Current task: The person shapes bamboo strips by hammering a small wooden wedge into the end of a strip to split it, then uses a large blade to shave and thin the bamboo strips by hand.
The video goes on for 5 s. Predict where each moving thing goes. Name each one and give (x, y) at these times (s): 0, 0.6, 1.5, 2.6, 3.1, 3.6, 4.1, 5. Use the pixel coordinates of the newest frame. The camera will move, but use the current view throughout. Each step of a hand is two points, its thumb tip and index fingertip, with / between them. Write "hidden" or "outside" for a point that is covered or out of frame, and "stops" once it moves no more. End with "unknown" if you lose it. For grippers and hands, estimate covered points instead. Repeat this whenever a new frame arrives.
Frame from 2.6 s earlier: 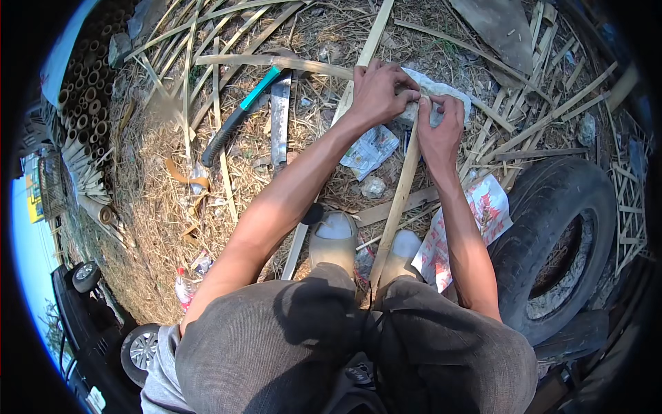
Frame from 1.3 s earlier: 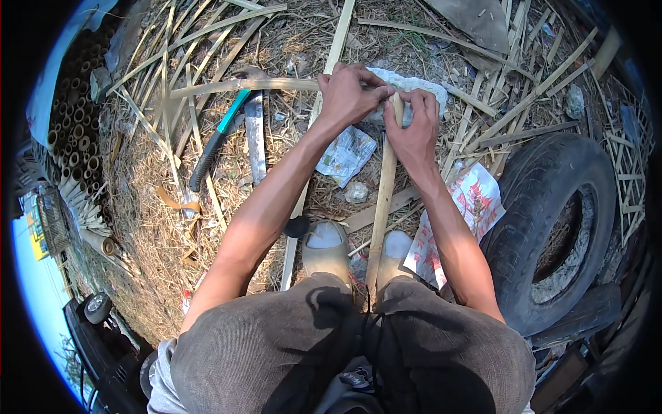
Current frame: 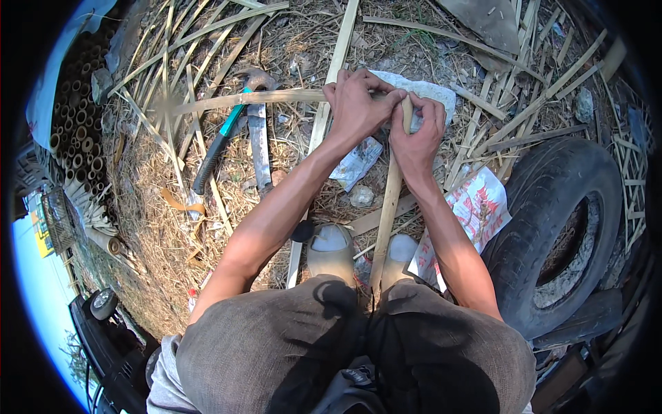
narrow bamboo strip: (292, 95) (275, 94) (268, 96) (287, 89) (286, 91) (289, 88) (291, 87) (286, 95)
left hand: (402, 93)/(386, 91) (355, 96)/(329, 95) (354, 127)/(345, 100) (387, 90)/(383, 74) (374, 87)/(357, 89) (397, 91)/(387, 80) (396, 108)/(396, 81) (386, 99)/(392, 89)
right hand: (398, 108)/(410, 98) (398, 108)/(410, 97) (394, 108)/(408, 95) (402, 110)/(410, 102) (400, 87)/(411, 87) (404, 94)/(413, 95) (407, 99)/(413, 100) (399, 96)/(408, 96)

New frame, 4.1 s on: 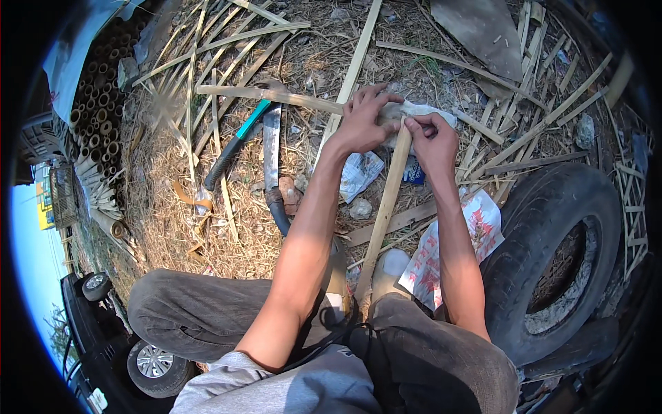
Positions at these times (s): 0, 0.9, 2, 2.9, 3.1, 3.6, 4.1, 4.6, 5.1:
narrow bamboo strip: (305, 101) (300, 108) (314, 108) (322, 107) (318, 106) (319, 107) (317, 107) (313, 106) (311, 106)
left hand: (399, 129)/(401, 103) (390, 119)/(397, 110) (389, 124)/(390, 109) (390, 116)/(389, 102) (392, 118)/(388, 102) (395, 119)/(391, 104) (393, 118)/(390, 103) (393, 122)/(391, 107) (405, 129)/(402, 116)
right hand: (409, 121)/(415, 122) (403, 117)/(411, 118) (468, 247)/(469, 247) (455, 258)/(476, 249) (450, 264)/(464, 253) (465, 250)/(473, 246) (462, 252)/(466, 254) stops

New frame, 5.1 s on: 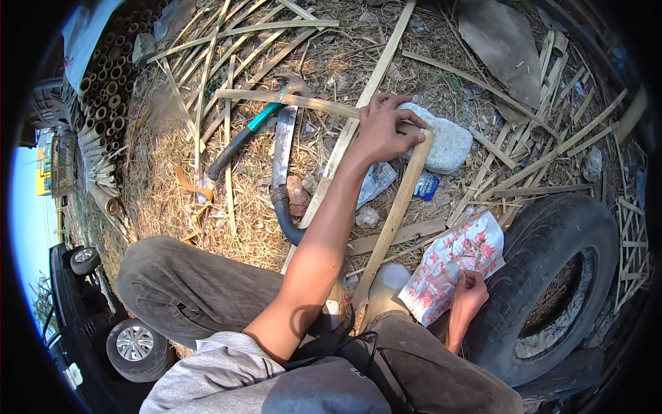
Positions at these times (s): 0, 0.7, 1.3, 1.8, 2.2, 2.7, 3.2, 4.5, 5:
narrow bamboo strip: (327, 106) (322, 106) (319, 106) (321, 104) (317, 99) stops
wide bamboo strip: (396, 215) (394, 218) (397, 217) (388, 218) stops
left hand: (419, 141)/(417, 128) (418, 142)/(419, 129) (420, 144)/(421, 130) (423, 145)/(419, 128) (422, 147)/(415, 130) (425, 148)/(418, 107) (423, 148)/(420, 129) (422, 146)/(418, 120) (406, 159)/(384, 164)
right hand: (462, 272)/(466, 272) (479, 263)/(482, 261) (419, 164)/(423, 167) (414, 161)/(413, 173) (413, 162)/(412, 174) (415, 162)/(411, 171) (435, 137)/(431, 133) (428, 134)/(428, 128) (428, 135)/(429, 130)

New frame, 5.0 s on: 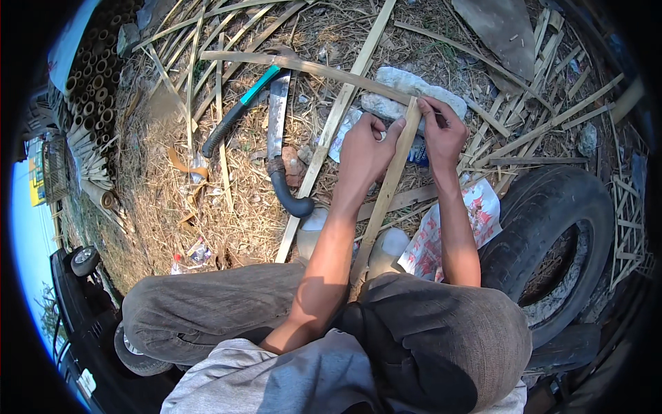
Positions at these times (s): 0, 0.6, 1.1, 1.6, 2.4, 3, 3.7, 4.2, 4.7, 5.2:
wide bamboo strip: (388, 189) (378, 201) (378, 203) (373, 202) (372, 195) (372, 187) (380, 179) (381, 175) (381, 175) (375, 179)
claw hammer with teal and black handle: (244, 101) (244, 101) (244, 101) (244, 101) (244, 101) (236, 104) (197, 127) (457, 142) (454, 184) (471, 178)
left hand: (402, 126)/(380, 132) (404, 143)/(395, 165) (405, 143)/(397, 166) (405, 142)/(398, 167) (399, 144)/(379, 150) (247, 107)/(235, 100) (208, 131)/(201, 132) (451, 144)/(449, 178) (446, 159)/(453, 197) (402, 105)/(387, 100)
right hand: (424, 103)/(425, 98) (420, 96)/(422, 93) (423, 97)/(424, 94) (421, 99)/(423, 96) (420, 100)/(422, 96) (414, 100)/(418, 97) (417, 100)/(419, 97) (422, 102)/(424, 102) (493, 145)/(474, 121) (484, 132)/(473, 126)

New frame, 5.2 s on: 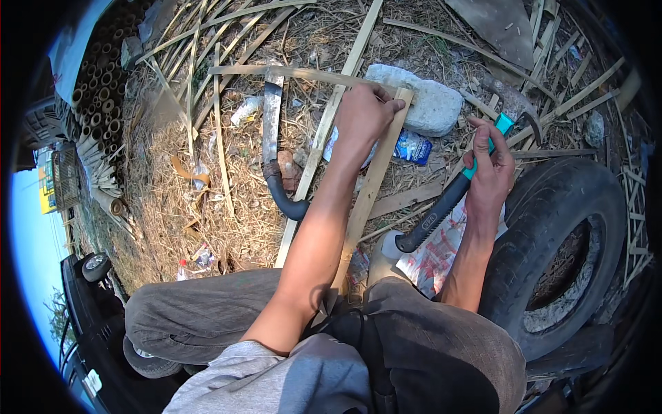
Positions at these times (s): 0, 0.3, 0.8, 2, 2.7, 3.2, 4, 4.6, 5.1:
narrow bamboo strip: (312, 75) (315, 73) (312, 67) hidden hidden (321, 66) (322, 60) (323, 64) (316, 59)
wide bamboo strip: (373, 181) (385, 187) (378, 192) (373, 196) (360, 193) (369, 186) (377, 173) (384, 169) (386, 168)
claw hammer with teal and black handle: (468, 174) (449, 155) (433, 142) (420, 144) (423, 143) (425, 141) (423, 145) (427, 145) (420, 149)
left hand: (398, 104)/(382, 100) (407, 109)/(394, 112) (407, 106)/(391, 111) (407, 105)/(388, 101) (412, 95)/(395, 100) (415, 93)/(398, 91) (415, 104)/(399, 101) (419, 100)/(401, 90) (415, 101)/(398, 99)
right hand: (480, 124)/(469, 119) (449, 100)/(445, 95) (422, 90)/(414, 87) (412, 91)/(407, 87) (417, 88)/(412, 85) (420, 86)/(414, 82) (420, 90)/(414, 86) stops

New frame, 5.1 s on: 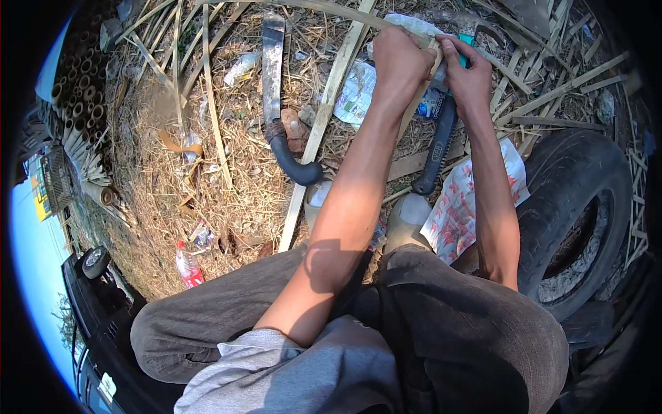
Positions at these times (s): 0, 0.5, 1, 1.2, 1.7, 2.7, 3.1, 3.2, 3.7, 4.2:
wide bamboo strip: (405, 124) (404, 142) (401, 144) (400, 144) (399, 135) (388, 150) (390, 148) (392, 145) (392, 145) (390, 157)
left hand: (437, 54)/(418, 52) (436, 55)/(419, 54) (433, 59)/(417, 57) (431, 59)/(417, 57) (433, 62)/(415, 57) (425, 55)/(435, 45) (431, 60)/(435, 44) stops

